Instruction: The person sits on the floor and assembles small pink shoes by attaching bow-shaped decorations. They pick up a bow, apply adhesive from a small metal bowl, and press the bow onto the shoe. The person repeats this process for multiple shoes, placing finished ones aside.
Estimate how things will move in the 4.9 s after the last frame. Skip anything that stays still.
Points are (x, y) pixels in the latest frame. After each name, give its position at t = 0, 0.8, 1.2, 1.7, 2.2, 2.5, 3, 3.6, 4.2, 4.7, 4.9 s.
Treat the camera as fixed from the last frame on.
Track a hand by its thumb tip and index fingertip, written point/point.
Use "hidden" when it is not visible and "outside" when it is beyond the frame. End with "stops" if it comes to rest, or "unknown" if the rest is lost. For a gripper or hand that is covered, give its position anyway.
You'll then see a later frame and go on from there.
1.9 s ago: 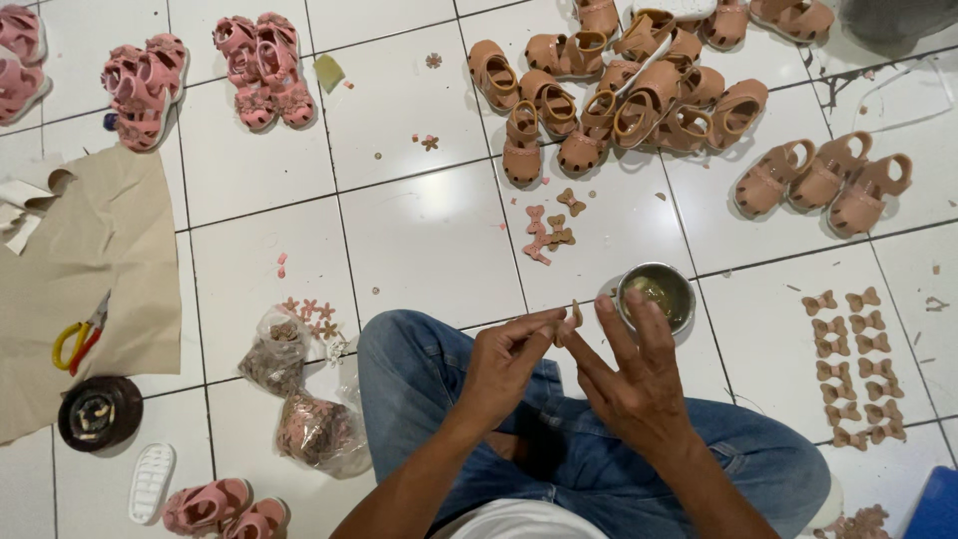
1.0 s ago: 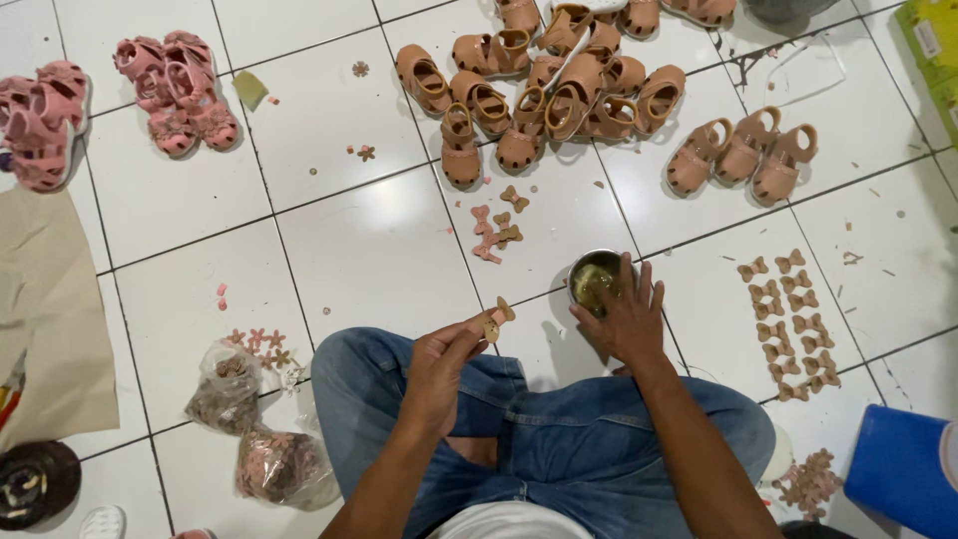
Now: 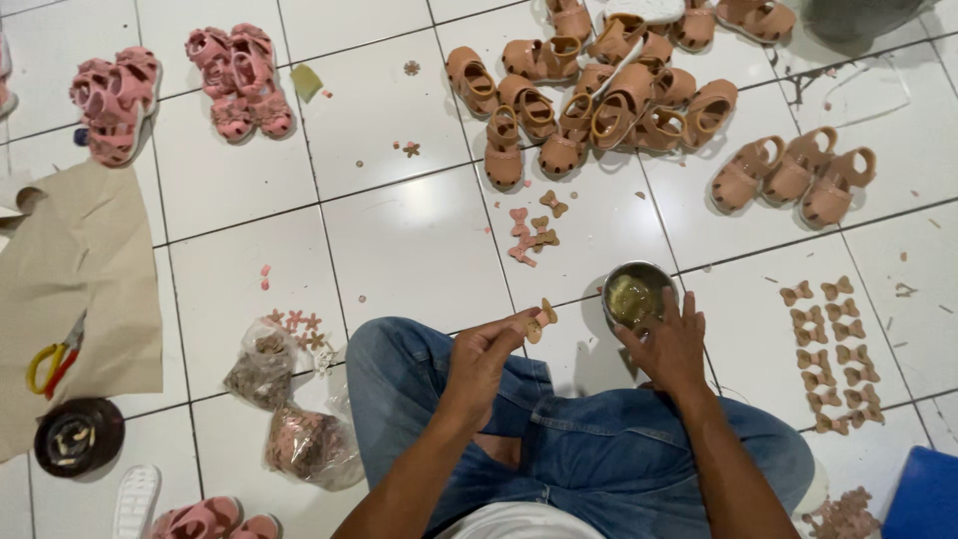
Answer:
small pink and tan bow: (540, 320) (551, 323) (546, 324) (545, 325) (551, 325) (547, 322) (616, 362) (853, 289) (830, 263) (834, 273) (834, 273)
left hand: (522, 326)/(536, 316) (536, 333)/(554, 329) (530, 329)/(547, 323) (525, 329)/(543, 319) (535, 331)/(553, 325) (527, 327)/(546, 316) (585, 363)/(597, 353) (514, 338)/(504, 361) (511, 336)/(510, 352) (516, 331)/(514, 359) (521, 323)/(520, 342)
right hand: (615, 330)/(633, 327) (564, 354)/(545, 325) (567, 372)/(549, 344) (624, 333)/(632, 313) (573, 361)/(559, 332) (567, 371)/(548, 339) (639, 355)/(642, 325) (851, 293)/(875, 284) (841, 261)/(858, 251) (874, 265)/(896, 250) (797, 237)/(821, 216)

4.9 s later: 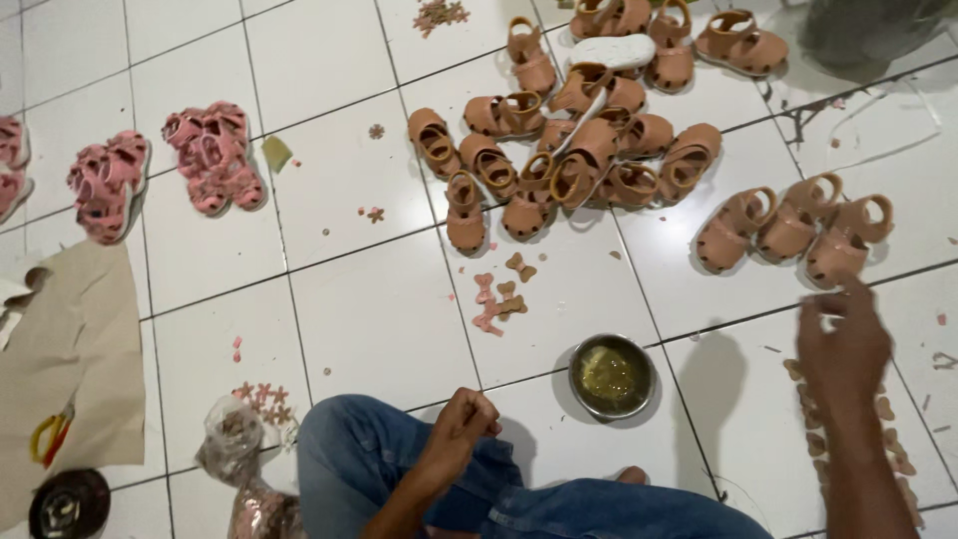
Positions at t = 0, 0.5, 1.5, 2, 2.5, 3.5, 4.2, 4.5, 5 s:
small metal glue bowl: (611, 376) (611, 376) (611, 376) (609, 352) (585, 332) stops
small pink and tan bow: (486, 320) (486, 320) (492, 440) (472, 436) (460, 422) (492, 431) (490, 436) (500, 451) (502, 452)
left hand: (485, 403)/(486, 424) (430, 399)/(448, 413) (466, 443)/(478, 439) (457, 439)/(470, 436) (442, 426)/(458, 427) (460, 439)/(488, 438) (458, 449)/(487, 439) (466, 459)/(495, 454) (466, 462)/(493, 456)
right hand: (799, 303)/(826, 279) (484, 320)/(488, 285) (511, 442)/(531, 396) (625, 373)/(674, 361) (549, 357)/(575, 326) (508, 450)/(505, 414) (510, 487)/(487, 464) (523, 462)/(528, 426) (519, 469)/(530, 423)

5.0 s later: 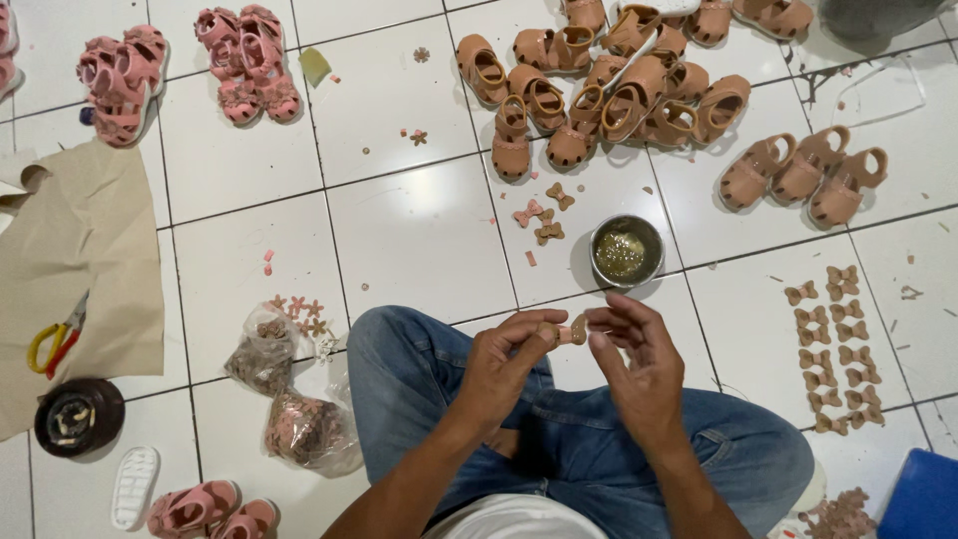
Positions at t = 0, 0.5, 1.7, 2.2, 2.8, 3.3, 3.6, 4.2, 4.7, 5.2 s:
small pink and tan bow: (570, 332) (570, 328) (519, 307) (526, 298) (538, 307) (506, 310) (485, 302) (510, 283) (537, 292) (532, 296)
left hand: (550, 330)/(569, 331) (555, 327)/(576, 327) (496, 301)/(523, 295) (506, 291)/(532, 285) (517, 301)/(546, 299) (490, 312)/(509, 299) (470, 303)/(478, 302) (486, 290)/(503, 291) (520, 304)/(536, 289) (510, 303)/(528, 295)
right hand: (592, 341)/(605, 302) (595, 355)/(590, 324) (590, 275)/(612, 249) (597, 287)/(604, 283) (569, 352)/(550, 325) (610, 274)/(634, 252) (586, 263)/(609, 241) (601, 279)/(611, 282) (558, 331)/(532, 298) (585, 317)/(582, 285)

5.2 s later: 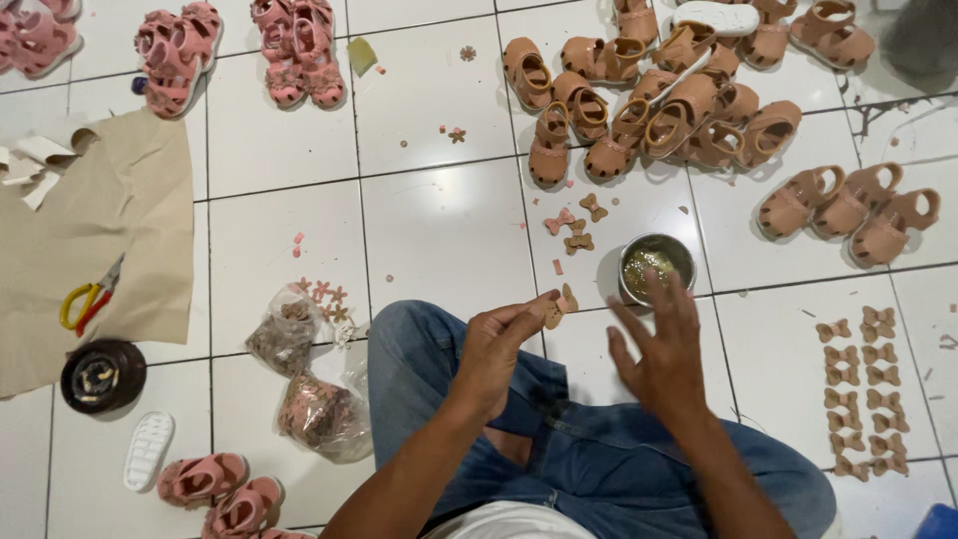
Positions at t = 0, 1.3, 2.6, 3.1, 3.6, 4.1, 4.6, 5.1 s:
small pink and tan bow: (561, 305) (569, 311) (821, 358) (823, 307) stops
left hand: (539, 310)/(556, 304) (552, 320)/(570, 316) (560, 341)/(555, 362) (535, 330)/(528, 349) (538, 331)/(539, 355) (535, 335)/(531, 348) (538, 336)/(532, 358) (543, 331)/(541, 351)
right hand: (610, 332)/(611, 299) (585, 343)/(562, 313) (813, 357)/(840, 341) (838, 302)/(859, 294) (844, 309)/(862, 295) (845, 305)/(864, 292) (859, 307)/(888, 292) (790, 308)/(814, 284)

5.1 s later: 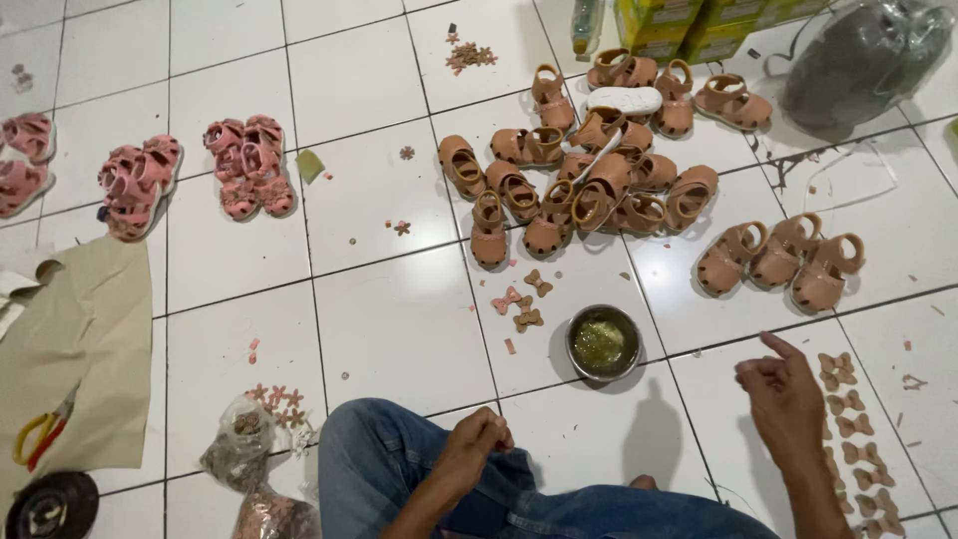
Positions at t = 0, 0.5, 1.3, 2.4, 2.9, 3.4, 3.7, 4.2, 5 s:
small pink and tan bow: (506, 299) (506, 299) (512, 324) (480, 420) (487, 404) (522, 431) (521, 437) (523, 440) (532, 453)
left hand: (500, 416)/(501, 438) (464, 417)/(478, 424) (458, 390)/(472, 400) (472, 415)/(474, 416) (474, 403)/(483, 401) (494, 439)/(517, 433) (498, 447)/(518, 431) (496, 447)/(518, 441) (499, 462)/(520, 456)
right hand: (741, 366)/(760, 338) (505, 307)/(512, 267) (497, 334)/(497, 295) (560, 366)/(583, 335) (567, 387)/(581, 385) (535, 453)/(537, 413) (534, 477)/(508, 455) (549, 461)/(565, 414) (547, 461)/(573, 405)

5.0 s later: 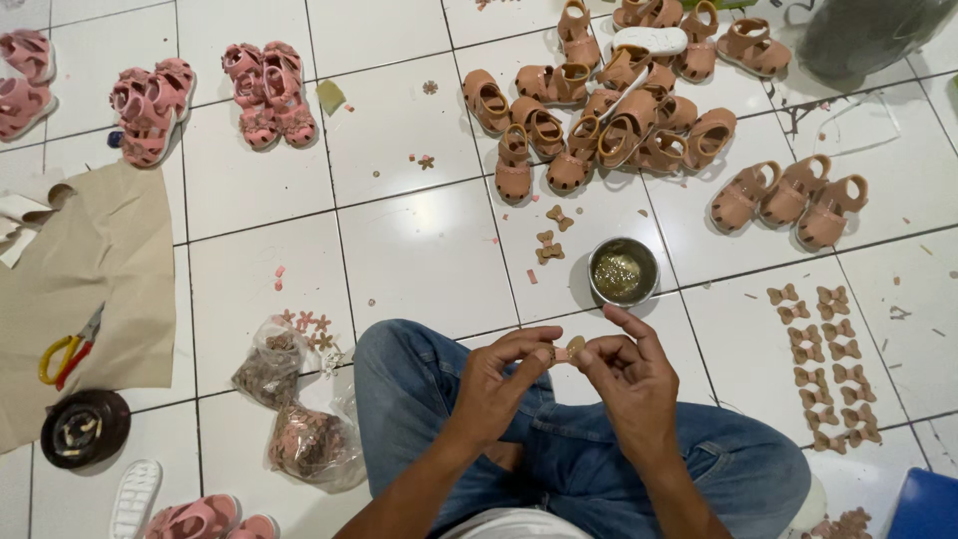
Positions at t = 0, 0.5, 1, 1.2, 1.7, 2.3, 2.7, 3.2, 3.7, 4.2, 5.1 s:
small pink and tan bow: (567, 352) (562, 356) (558, 356) (527, 329) (479, 321) (483, 324) (510, 318) (524, 328) (523, 330) (524, 327) (794, 387)
left hand: (542, 353)/(560, 351) (543, 355)/(564, 356) (539, 351)/(560, 353) (509, 332)/(529, 327) (461, 322)/(474, 326) (463, 323)/(480, 324) (488, 322)/(504, 319) (506, 335)/(520, 330) (504, 335)/(520, 327) (497, 332)/(520, 329) (531, 356)/(536, 351)
right hand: (583, 357)/(606, 310) (582, 383)/(568, 356) (585, 380)/(567, 354) (590, 376)/(580, 349) (593, 301)/(613, 285) (582, 302)/(598, 279) (584, 332)/(578, 314) (541, 359)/(516, 333) (544, 369)/(520, 339) (541, 374)/(517, 343) (799, 402)/(838, 390)

